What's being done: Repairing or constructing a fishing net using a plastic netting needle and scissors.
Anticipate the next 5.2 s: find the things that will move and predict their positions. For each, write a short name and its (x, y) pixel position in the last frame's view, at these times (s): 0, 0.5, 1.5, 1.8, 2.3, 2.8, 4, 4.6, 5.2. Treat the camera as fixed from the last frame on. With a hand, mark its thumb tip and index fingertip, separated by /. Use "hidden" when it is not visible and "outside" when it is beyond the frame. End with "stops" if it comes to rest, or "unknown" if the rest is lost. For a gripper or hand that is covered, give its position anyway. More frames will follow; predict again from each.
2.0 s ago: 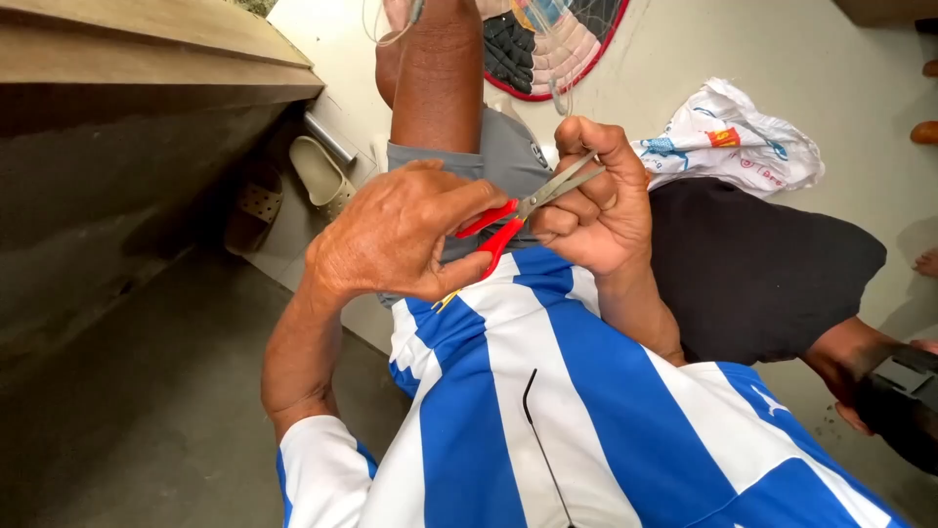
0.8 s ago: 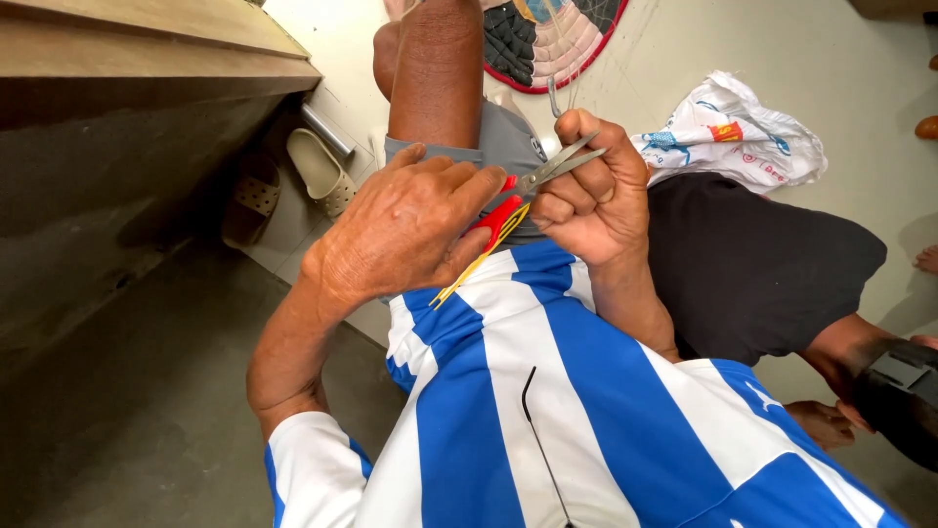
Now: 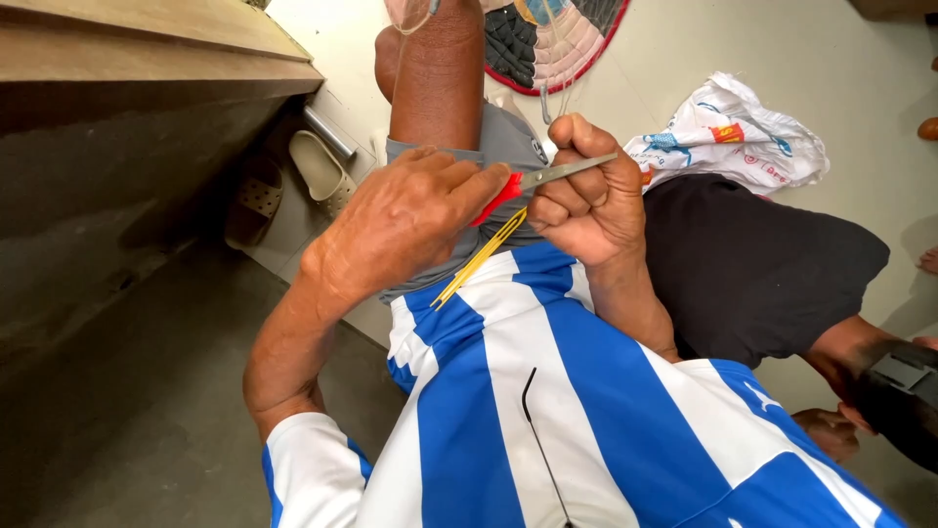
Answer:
red-handled scissors: (528, 182) (469, 247) (489, 309) stops
fishing net with weighted line: (551, 73) (560, 83) (462, 119) (423, 85) (467, 61) outside outside outside outside
left hand: (462, 209)/(497, 171) (445, 256)/(449, 245) (513, 35)/outside (481, 124)/(523, 96) (525, 173)/(582, 181) outside (506, 40)/outside (597, 162)/(634, 115) (549, 130)/(608, 96)
right hand: (587, 128)/(563, 132) (596, 136)/(580, 143) (499, 212)/(485, 240) (598, 172)/(531, 158) (708, 145)/(608, 112) (922, 140)/outside unknown

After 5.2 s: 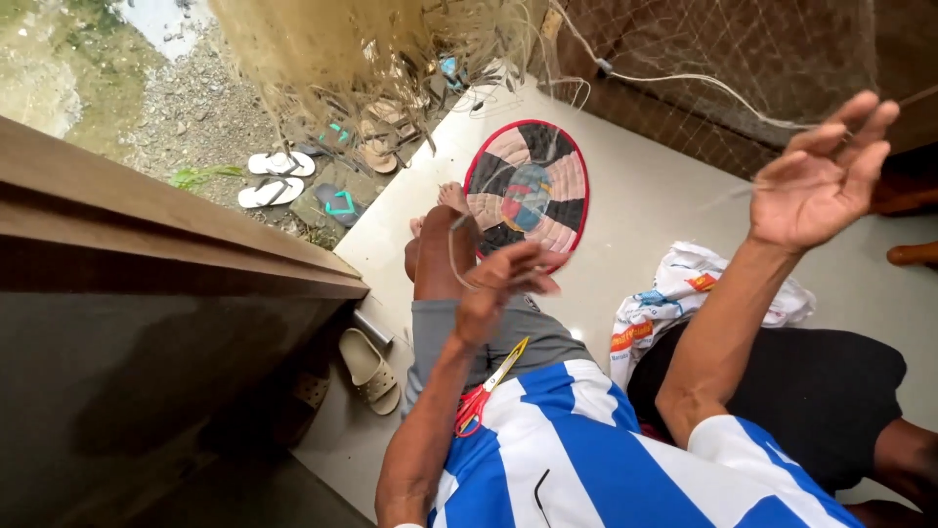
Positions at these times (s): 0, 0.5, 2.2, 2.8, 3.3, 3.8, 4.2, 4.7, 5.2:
fishing net with weighted line: (660, 81) (546, 117) (518, 343) (627, 169) (663, 170) (677, 164) (665, 112) (583, 166) (424, 241)
left hand: (508, 267)/(544, 243) (521, 247)/(573, 244) (149, 480)/(145, 445) (405, 254)/(408, 238) (443, 225)/(449, 213) (435, 221)/(447, 210) (535, 251)/(544, 233) (529, 310)/(533, 294) (451, 342)/(454, 328)
right hand: (891, 143)/(900, 100) (670, 208)/(668, 175) (737, 189)/(712, 219) (866, 106)/(837, 134) unknown

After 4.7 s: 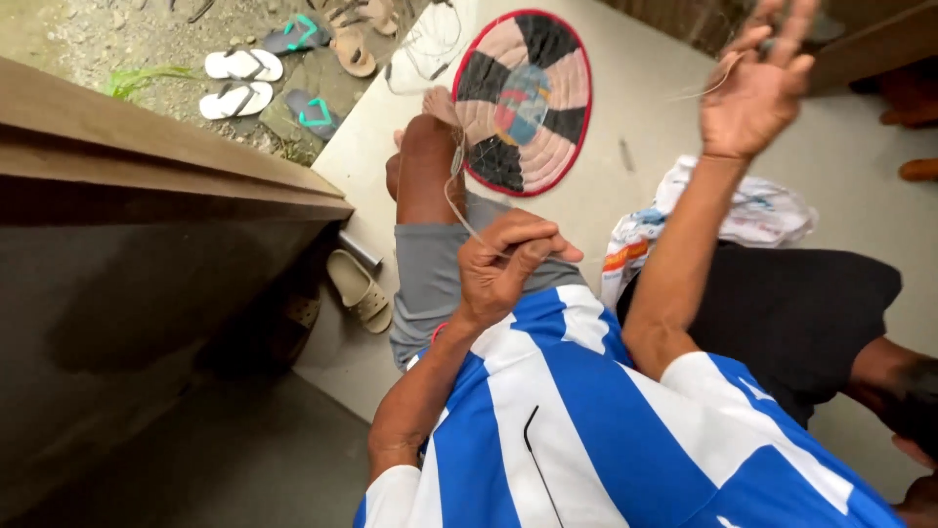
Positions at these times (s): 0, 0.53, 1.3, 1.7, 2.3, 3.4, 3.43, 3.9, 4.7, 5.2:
fishing net with weighted line: (616, 81) (429, 168) (412, 228) (443, 199) (434, 207) (433, 191) (433, 191) (449, 180) (441, 176) (433, 176)
left hand: (549, 250)/(555, 233) (461, 283)/(464, 269) (297, 238)/(289, 190) (458, 293)/(454, 249) (486, 266)/(465, 227) (482, 249)/(472, 231) (482, 248)/(472, 231) (483, 244)/(474, 234) (466, 219)/(455, 220) (463, 231)/(436, 206)
right hand: (809, 69)/outside (494, 135)/(436, 157) (493, 259)/(494, 233) (485, 274)/(494, 262) (521, 239)/(519, 216) (519, 224)/(540, 220) (520, 222)/(539, 219) (492, 236)/(524, 225) (473, 226)/(481, 214) (482, 208)/(490, 207)

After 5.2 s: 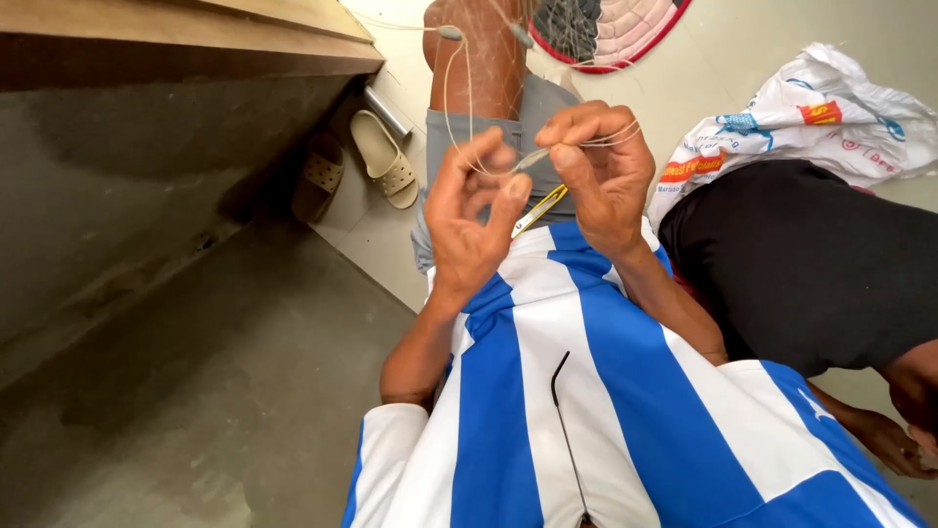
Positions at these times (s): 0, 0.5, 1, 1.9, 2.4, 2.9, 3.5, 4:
red-handled scissors: (519, 227) (500, 233) (481, 258) (529, 272) (554, 243) (553, 238) (552, 235) (531, 248)
fishing net with weighted line: (495, 88) (481, 114) (478, 100) (505, 91) (507, 92) (516, 94) (522, 97) (513, 92)
left hand: (525, 175)/(494, 131) (479, 251)/(489, 231) (459, 277)/(469, 247) (542, 318)/(541, 262) (562, 301)/(563, 241) (557, 296)/(564, 244) (552, 293)/(561, 246) (537, 261)/(531, 220)
right hand: (557, 145)/(569, 144) (548, 168)/(569, 161) (551, 159)/(569, 142) (539, 168)/(580, 164) (522, 169)/(564, 169) (523, 166)/(569, 175) (524, 170)/(567, 178) (567, 151)/(572, 155)

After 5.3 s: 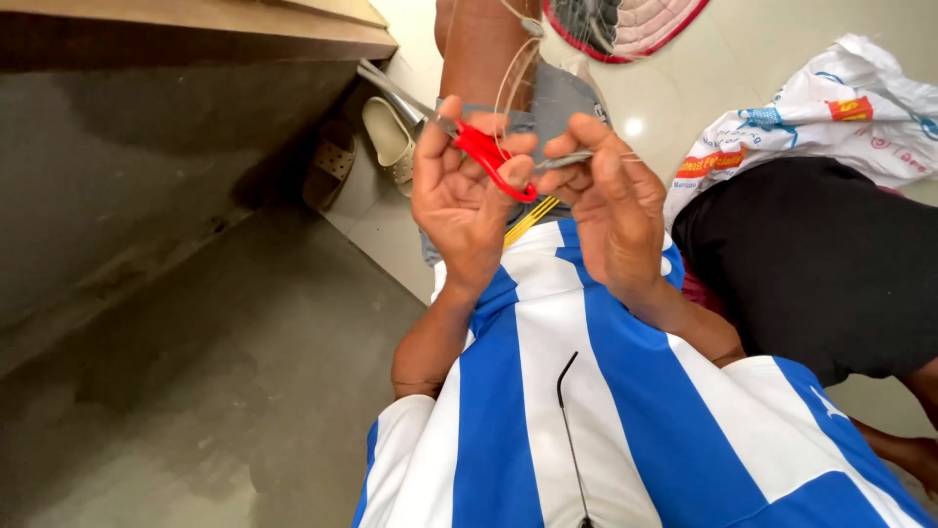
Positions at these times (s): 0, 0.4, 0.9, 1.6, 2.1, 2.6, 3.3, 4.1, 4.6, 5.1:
red-handled scissors: (457, 133) (458, 168) (464, 133) (490, 171) (478, 154) (508, 151) (465, 147) (339, 175) (554, 267) (536, 215)
fishing net with weighted line: (528, 81) (533, 86) (517, 79) (501, 86) (507, 85) (528, 92) (514, 87) (499, 103) (500, 83) (505, 87)
left hand: (522, 164)/(444, 101) (549, 200)/(465, 107) (536, 167)/(432, 87) (545, 193)/(468, 125) (534, 201)/(463, 110) (554, 174)/(477, 92) (528, 197)/(465, 110) (414, 184)/(325, 143) (550, 309)/(572, 249) (536, 245)/(529, 190)
right hand: (608, 162)/(578, 121) (580, 187)/(576, 155) (570, 192)/(586, 136) (583, 161)/(573, 157) (581, 157)/(577, 162) (572, 169)/(563, 163) (551, 203)/(545, 173) (567, 187)/(556, 191) (606, 146)/(594, 149) (605, 141)/(592, 150)

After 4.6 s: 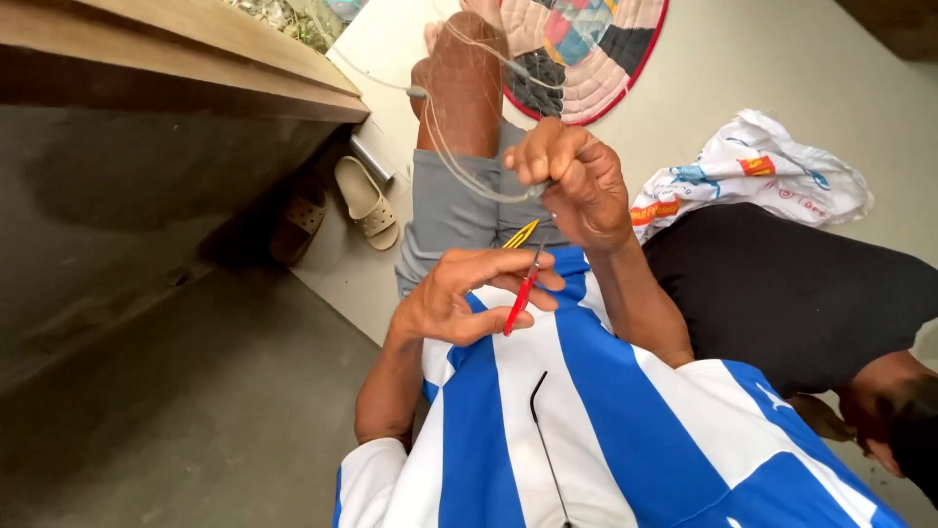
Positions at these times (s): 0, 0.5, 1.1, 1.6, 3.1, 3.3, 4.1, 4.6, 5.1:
red-handled scissors: (531, 277) (512, 231) (517, 227) (516, 222) (493, 203) (489, 200) (492, 212) stops
yellow plastic netting needle: (519, 238) (519, 238) (519, 238) (519, 238) (519, 238) (519, 238) (519, 238) (535, 236) (487, 264)
fishing net with weighted line: (476, 117) (482, 121) (482, 113) (487, 109) (496, 97) (498, 88) (491, 96) (482, 92) (494, 99)
left hand: (528, 317)/(545, 260) (513, 260)/(505, 207) (514, 260)/(511, 203) (511, 260)/(508, 203) (484, 227)/(482, 213) (485, 222)/(480, 209) (483, 232)/(482, 213) (513, 261)/(525, 232) (500, 265)/(506, 265)
right hand: (571, 170)/(561, 174) (569, 165)/(559, 174) (560, 165)/(545, 170) (552, 170)/(539, 172) (589, 155)/(555, 128) (586, 154)/(550, 127) (583, 136)/(548, 110) (580, 153)/(546, 130) (591, 151)/(551, 126)

